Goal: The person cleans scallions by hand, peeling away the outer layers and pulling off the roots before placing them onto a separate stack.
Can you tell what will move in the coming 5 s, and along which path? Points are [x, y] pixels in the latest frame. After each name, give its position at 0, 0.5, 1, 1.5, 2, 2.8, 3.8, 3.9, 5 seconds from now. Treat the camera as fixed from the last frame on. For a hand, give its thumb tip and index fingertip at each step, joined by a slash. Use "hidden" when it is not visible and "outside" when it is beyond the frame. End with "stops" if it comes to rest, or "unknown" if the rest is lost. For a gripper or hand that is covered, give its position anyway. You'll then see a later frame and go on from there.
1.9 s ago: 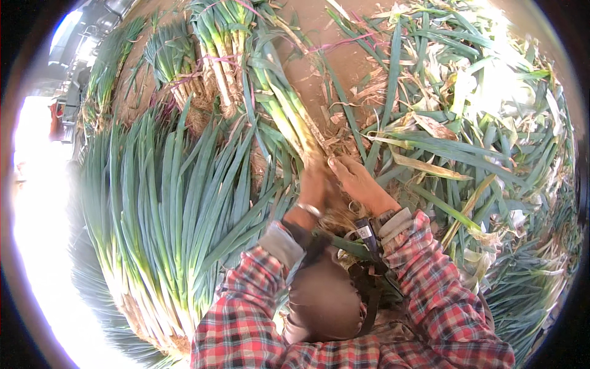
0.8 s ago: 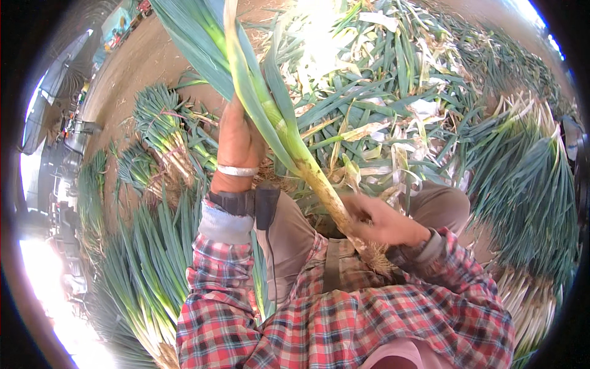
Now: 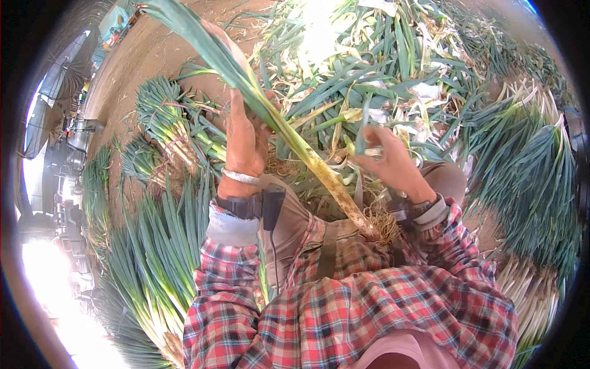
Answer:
large scallion: [277, 120] [284, 110] [295, 112] [222, 123] [142, 152] [212, 163] [201, 167] [201, 170] [178, 180]
withered outer scallion leaves: hidden hidden [323, 69] [334, 124] [378, 99] hidden hidden hidden hidden
left hand: [234, 90]/[254, 90] [267, 81]/[264, 74] [278, 87]/[281, 84] [199, 91]/[198, 91] [88, 148]/[88, 147] [145, 124]/[172, 107] [144, 132]/[180, 124] [144, 133]/[179, 125] [130, 154]/[149, 138]
right hand: [342, 164]/[347, 138] [273, 127]/[276, 98] [298, 126]/[291, 95] [369, 178]/[360, 157] [407, 127]/[408, 114] [225, 181]/[224, 160] [286, 210]/[286, 203] [303, 208]/[301, 201] [411, 127]/[405, 123]

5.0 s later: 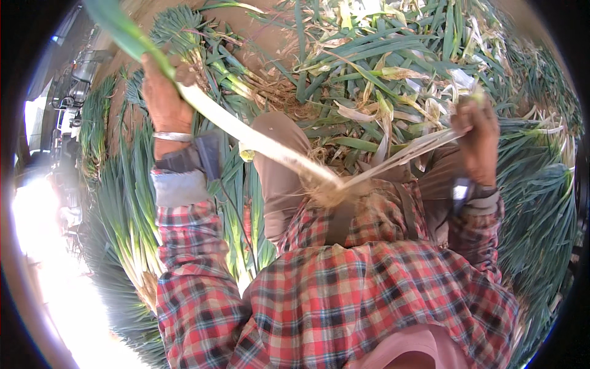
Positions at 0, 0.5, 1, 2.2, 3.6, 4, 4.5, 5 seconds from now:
large scallion: [192, 94] [160, 85] [266, 73] [205, 81] [136, 102] [137, 94] [122, 121] [140, 151]
left hand: [141, 56]/[168, 43] [113, 69]/[126, 58] [227, 36]/[238, 27] [163, 34]/[179, 32] [76, 89]/[83, 80] [79, 69]/[88, 61] [63, 104]/[73, 87] [69, 143]/[81, 124]
right hand: [462, 105]/[456, 98] [378, 83]/[376, 59] [269, 92]/[276, 65] [353, 135]/[357, 128] [371, 122]/[370, 101] [273, 178]/[264, 153] [291, 179]/[282, 156] [272, 174]/[276, 167]

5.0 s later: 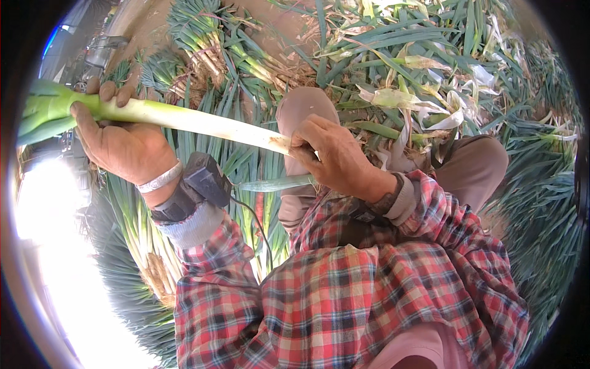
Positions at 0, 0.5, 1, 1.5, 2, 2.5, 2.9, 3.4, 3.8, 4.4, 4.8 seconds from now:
large scallion: [152, 113] [157, 108] [154, 109] [154, 114] [164, 111] [158, 134] [152, 125] [153, 127] [156, 122] [146, 122] [95, 201]
left hand: [77, 103]/[92, 85] [83, 91]/[91, 82] [90, 93]/[93, 85] [95, 102]/[106, 89] [101, 101]/[113, 88] [81, 132]/[88, 126] [77, 122]/[76, 117] [76, 123]/[77, 118] [76, 118]/[77, 117] [73, 120]/[79, 117] [51, 217]/[47, 211]
right hand: [292, 149]/[297, 143] [289, 137]/[286, 129] [287, 138]/[287, 131] [281, 141]/[280, 132] [314, 92]/[309, 96] [338, 101]/[336, 82] [281, 133]/[284, 125] [289, 137]/[289, 123] [294, 139]/[296, 126] [338, 127]/[333, 101] [395, 125]/[390, 119]

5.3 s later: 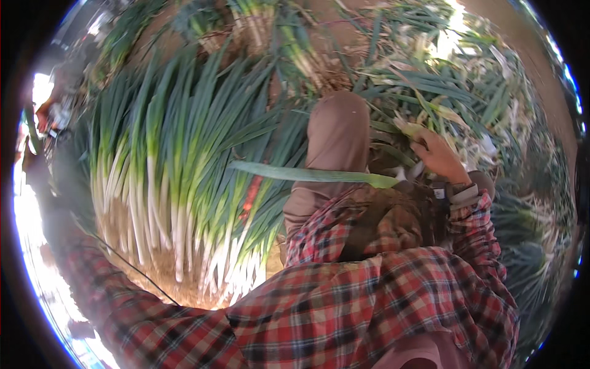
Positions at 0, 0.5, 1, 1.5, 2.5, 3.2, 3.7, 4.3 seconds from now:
large scallion: hidden hidden hidden [323, 33] [324, 35] [439, 52] [465, 84] [460, 82]
long green scallion leaf: [313, 175] [359, 152] [404, 129] hidden hidden hidden hidden hidden
left hand: [56, 128]/[48, 111] [321, 134]/[322, 123] [448, 151]/[456, 146] [333, 76]/[331, 79] [352, 83]/[346, 90] [421, 30]/[426, 30] [477, 66]/[473, 58] [471, 64]/[464, 64]
right hand: [410, 146]/[412, 138] [398, 190]/[403, 170] [423, 175]/[421, 148] [489, 90]/[494, 87] [352, 86]/[354, 91] [430, 138]/[428, 131] [463, 85]/[469, 81] [442, 207]/[442, 189]

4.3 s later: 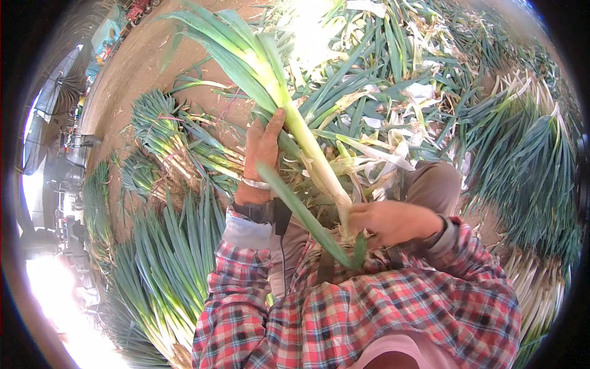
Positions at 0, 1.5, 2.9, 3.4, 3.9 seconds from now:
large scallion: [293, 118] [298, 103] [278, 113] [246, 117] [275, 116]
left hand: [275, 107]/[278, 104] [288, 64]/[299, 66] [254, 77]/[259, 79] [236, 94]/[244, 98] [262, 87]/[272, 89]
right hand: [361, 233]/[346, 222] [295, 117]/[312, 104] [315, 128]/[314, 119] [368, 129]/[369, 124] [304, 156]/[315, 149]

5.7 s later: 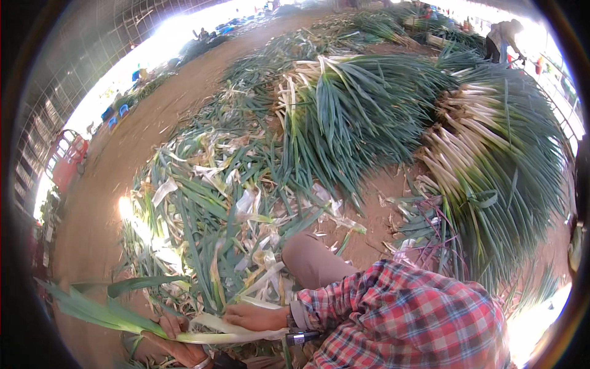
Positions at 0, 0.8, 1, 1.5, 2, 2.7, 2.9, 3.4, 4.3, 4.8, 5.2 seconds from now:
large scallion: [180, 337] outside outside outside outside outside outside outside stops
left hand: [140, 327]/[148, 315] outside/[139, 367] outside outside unknown
right hand: [219, 321]/[222, 320] [258, 328]/[254, 323] [295, 313]/[282, 316] [221, 351]/[208, 341] [274, 301]/[266, 296] [244, 359]/[235, 356] [245, 364]/[240, 361] [251, 363]/[248, 361] [257, 365]/[251, 363] [253, 363]/[252, 359] [253, 365]/[248, 363]

